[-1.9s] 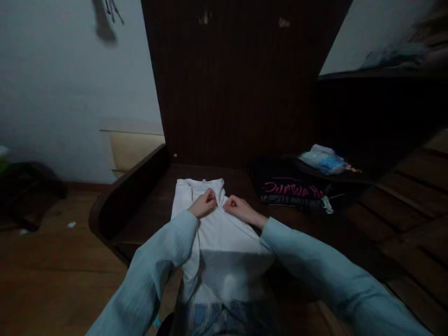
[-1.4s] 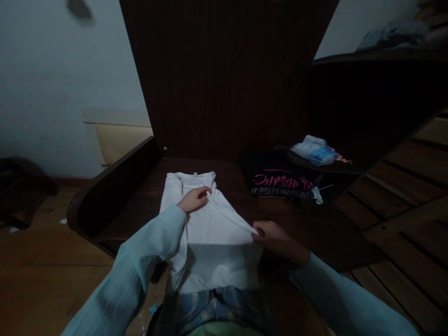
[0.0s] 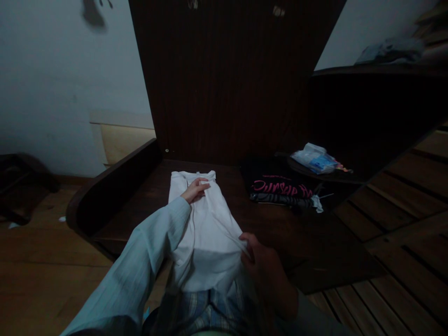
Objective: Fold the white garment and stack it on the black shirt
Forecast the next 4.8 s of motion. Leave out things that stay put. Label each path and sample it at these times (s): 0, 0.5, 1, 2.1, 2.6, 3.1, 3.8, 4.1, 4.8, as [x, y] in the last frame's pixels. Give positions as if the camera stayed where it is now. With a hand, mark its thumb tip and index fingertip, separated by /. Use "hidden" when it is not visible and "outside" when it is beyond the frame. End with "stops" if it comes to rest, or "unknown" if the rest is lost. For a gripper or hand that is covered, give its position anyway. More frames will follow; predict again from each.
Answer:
left hand: [208, 185]/[207, 182] [203, 192]/[212, 178] [204, 191]/[209, 178] [221, 206]/[223, 194] [222, 208]/[226, 200] [195, 186]/[189, 188] [193, 185]/[195, 186] [200, 194]/[198, 186] [192, 207]/[196, 204]
right hand: [244, 255]/[236, 239] [233, 235]/[230, 233] [228, 238]/[222, 229] [219, 186]/[216, 183] [217, 184]/[216, 179] [217, 181]/[212, 176] [203, 196]/[202, 189] [198, 199]/[203, 187] [206, 186]/[206, 178]

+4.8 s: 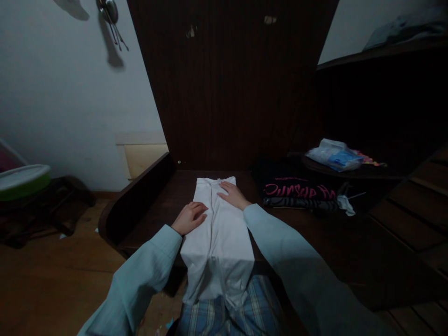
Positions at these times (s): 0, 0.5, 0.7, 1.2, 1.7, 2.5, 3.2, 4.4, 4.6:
white shirt: [217, 242] [218, 242] [219, 242] [218, 235] [219, 224] stops
left hand: [205, 215]/[208, 212] [204, 219]/[207, 210] [203, 230]/[207, 224] [205, 233]/[205, 220] [209, 213]/[208, 202] [208, 212]/[208, 205] [207, 256]/[200, 260] [209, 231]/[202, 235] [207, 224]/[203, 229]
right hand: [218, 194]/[217, 186] [233, 222]/[226, 211] [230, 242]/[228, 217] [230, 238]/[228, 220] [230, 214]/[228, 202] [230, 215]/[228, 203] [227, 205]/[224, 205] [211, 214]/[206, 215] [211, 215]/[206, 215]

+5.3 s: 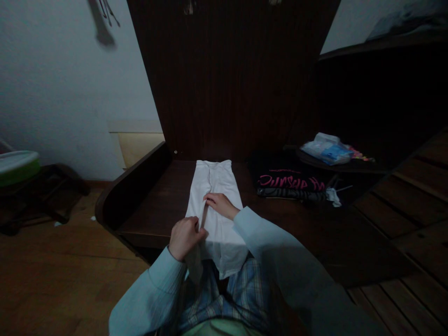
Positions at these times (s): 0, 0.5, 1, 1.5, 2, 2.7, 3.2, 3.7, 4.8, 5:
white shirt: [215, 213] [214, 213] [214, 213] [214, 211] [215, 212] [213, 212] [214, 211] [215, 211] [215, 211] [217, 201]
left hand: [200, 229]/[196, 231] [185, 247]/[184, 245] [206, 248]/[204, 254] [211, 242]/[213, 247] [225, 254]/[226, 261] [208, 247]/[207, 259] [209, 237]/[207, 242] [212, 226]/[212, 211] [210, 231]/[211, 216] [213, 214]/[212, 200]
right hand: [206, 201]/[201, 202] [208, 201]/[203, 201] [206, 201]/[205, 202] [230, 199]/[228, 198] [216, 190]/[219, 191] [212, 183]/[215, 190] [210, 190]/[211, 193] [203, 198]/[202, 190] [219, 239]/[223, 217] [223, 217]/[224, 200]

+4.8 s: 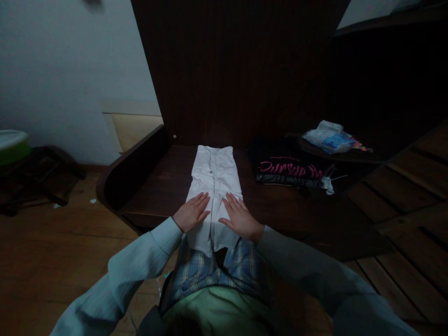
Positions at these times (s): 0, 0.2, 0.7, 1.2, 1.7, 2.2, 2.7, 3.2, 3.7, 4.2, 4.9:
white shirt: [215, 195] [216, 186] [217, 176] [218, 178] [217, 178] [218, 178] [217, 179] stops
left hand: [209, 213]/[211, 200] [213, 197]/[211, 185] [212, 172]/[213, 168] [196, 212]/[200, 203] [188, 214]/[194, 210] [196, 203]/[196, 206] [187, 215]/[194, 207] [194, 222]/[209, 214] [192, 227]/[206, 218] [220, 226]/[221, 220] [225, 221]/[221, 225]
right hand: [218, 220]/[222, 201] [222, 201]/[223, 186] [225, 172]/[224, 165] [237, 220]/[230, 208] [245, 215]/[240, 213] [214, 215]/[207, 199] [217, 212]/[215, 213] [229, 195]/[228, 196] [228, 198]/[228, 200] [221, 193]/[226, 195] [222, 191]/[224, 198]

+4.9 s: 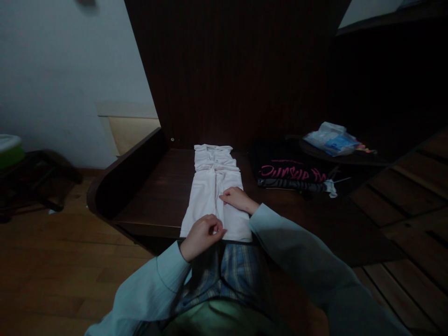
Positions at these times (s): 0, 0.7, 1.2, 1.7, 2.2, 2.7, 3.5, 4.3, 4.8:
left hand: [226, 230]/[221, 234] [224, 230]/[218, 235] [225, 229]/[218, 236] [217, 242]/[224, 228] [217, 231]/[221, 230] [220, 240]/[224, 234] [220, 239]/[223, 239] [206, 225]/[210, 210] [187, 237]/[197, 221]
right hand: [221, 197]/[224, 205] [219, 197]/[223, 205] [220, 193]/[222, 203] [247, 227]/[242, 223] [239, 240]/[234, 234] [239, 215]/[234, 216] [222, 178]/[222, 183] [216, 205]/[210, 195] [245, 242]/[232, 230]

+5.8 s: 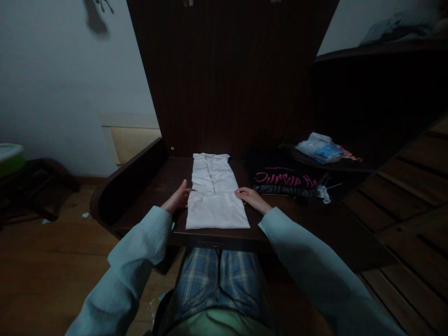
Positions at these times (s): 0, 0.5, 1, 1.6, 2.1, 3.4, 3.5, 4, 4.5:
left hand: [195, 183]/[198, 193] [199, 184]/[196, 178] [193, 190]/[193, 179] [195, 187]/[193, 179] [198, 192]/[195, 181] [191, 230]/[195, 228] [183, 214]/[187, 211] [186, 190]/[187, 194] [190, 194]/[190, 196]
right hand: [235, 193]/[235, 193] [238, 189]/[238, 183] [237, 192]/[235, 193] [239, 191]/[237, 187] [238, 199]/[238, 193] [247, 224]/[244, 223] [248, 209]/[247, 209] [238, 190]/[236, 188] [238, 194]/[238, 189]

